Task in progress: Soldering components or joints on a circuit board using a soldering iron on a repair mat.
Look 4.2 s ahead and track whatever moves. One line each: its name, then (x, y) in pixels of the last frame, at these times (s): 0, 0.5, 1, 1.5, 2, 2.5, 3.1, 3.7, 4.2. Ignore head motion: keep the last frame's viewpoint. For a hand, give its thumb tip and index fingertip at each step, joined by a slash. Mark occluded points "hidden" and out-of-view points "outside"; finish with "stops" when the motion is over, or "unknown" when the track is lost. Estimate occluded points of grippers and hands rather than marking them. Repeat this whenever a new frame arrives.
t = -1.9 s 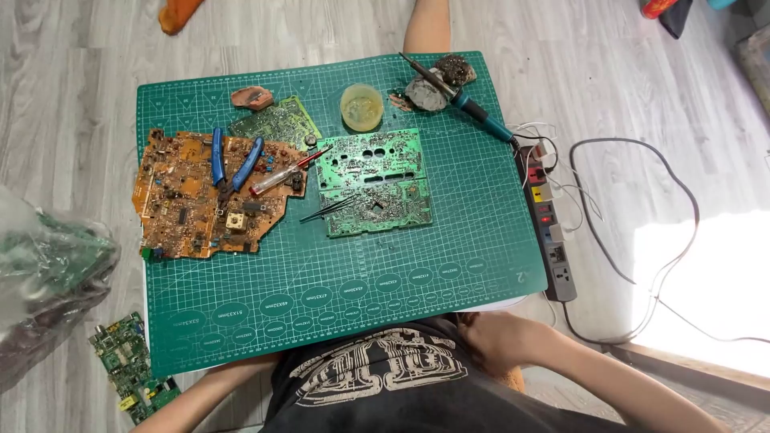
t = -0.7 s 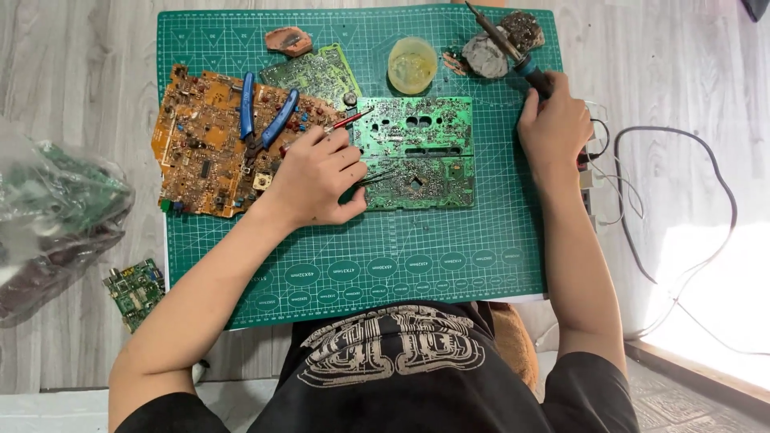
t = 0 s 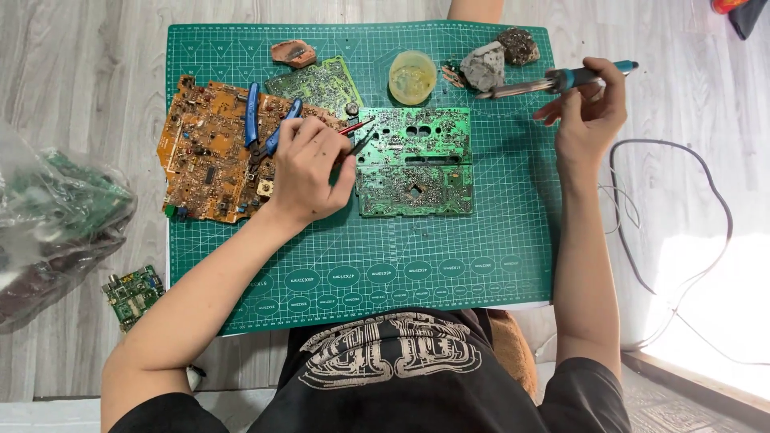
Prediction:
teal soldering iron: (558, 81) (505, 114) (498, 116) (505, 109) (508, 109) (505, 110) (509, 125) (511, 144) (506, 153)
black tweezers: (357, 147) (360, 138) (366, 141) (368, 144) (364, 147) (364, 147) (362, 160) (363, 178) (370, 179)
left hand: (351, 154)/(349, 152) (352, 149)/(350, 145) (359, 149)/(356, 148) (362, 151)/(357, 151) (357, 152)/(352, 152) (357, 152)/(353, 153) (356, 160)/(349, 164) (349, 175)/(349, 171) (361, 177)/(355, 174)
right hand: (568, 93)/(587, 60) (523, 117)/(524, 90) (522, 108)/(509, 86) (522, 92)/(525, 85) (531, 85)/(535, 89) (538, 83)/(524, 87) (523, 95)/(526, 101) (519, 112)/(531, 129) (518, 125)/(519, 134)

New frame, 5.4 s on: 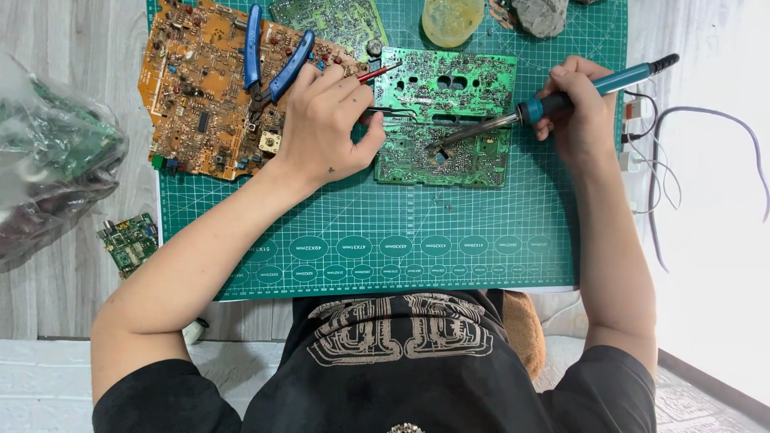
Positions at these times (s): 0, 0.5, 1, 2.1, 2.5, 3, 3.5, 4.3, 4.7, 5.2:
teal soldering iron: (532, 111) (530, 108) (529, 108) (528, 109) (568, 86) (592, 83) (586, 76) (622, 70) (604, 84) (576, 89)
right hand: (560, 70)/(559, 89) (558, 69)/(559, 90) (555, 70)/(554, 91) (556, 74)/(555, 91) (602, 56)/(591, 78) (632, 48)/(616, 73) (627, 41)/(615, 61) (670, 42)/(648, 68) (649, 43)/(641, 54) (614, 46)/(601, 60)

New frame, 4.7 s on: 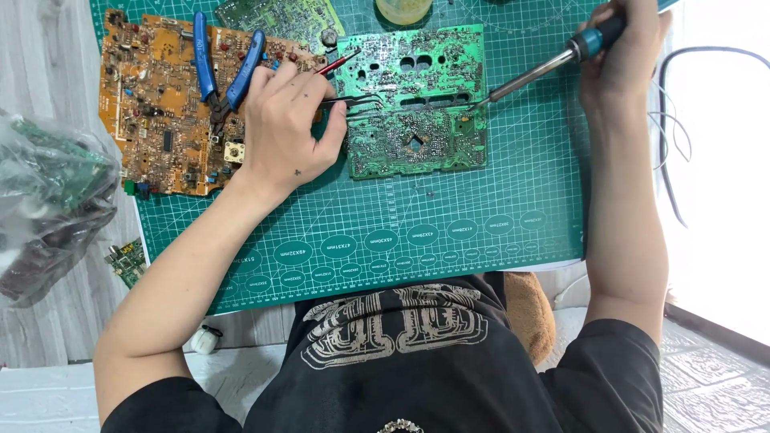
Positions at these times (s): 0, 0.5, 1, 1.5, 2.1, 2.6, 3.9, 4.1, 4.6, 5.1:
teal soldering iron: (587, 45) (554, 56) (506, 70) (497, 64) (497, 62) (501, 58) (507, 55) (511, 52) (501, 60) (504, 56)
left hand: (340, 101)/(331, 104) (339, 100)/(331, 104) (330, 93)/(324, 97) (332, 90)/(326, 95) stops
right hand: outside/(626, 4) (589, 2)/(578, 19) (539, 22)/(534, 43) (530, 19)/(524, 45) (527, 15)/(530, 43) (530, 15)/(532, 40) (536, 8)/(541, 35) (542, 6)/(542, 29) (530, 15)/(536, 41) (534, 10)/(539, 38)

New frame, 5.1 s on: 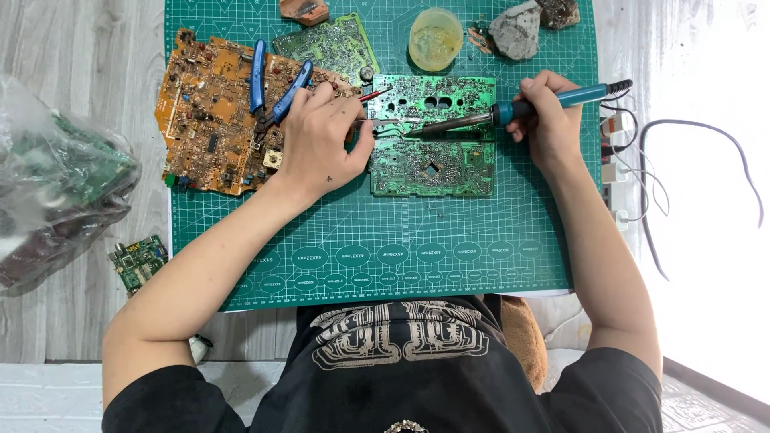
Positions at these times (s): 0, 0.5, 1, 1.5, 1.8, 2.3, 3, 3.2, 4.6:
teal soldering iron: (503, 113) (501, 114) (503, 113) (501, 113) (500, 104) (498, 102) stops
left hand: (366, 121)/(360, 125) (365, 122)/(359, 126) (365, 122)/(359, 124) (360, 112)/(371, 95) (348, 105)/(362, 86) (362, 112)/(360, 103) (364, 119)/(364, 112) (364, 120)/(364, 113) (368, 122)/(367, 118)
right hand: (527, 81)/(531, 102) (525, 82)/(529, 103) (527, 82)/(532, 102) (526, 81)/(527, 100) (526, 74)/(528, 93) (524, 70)/(525, 89) stops

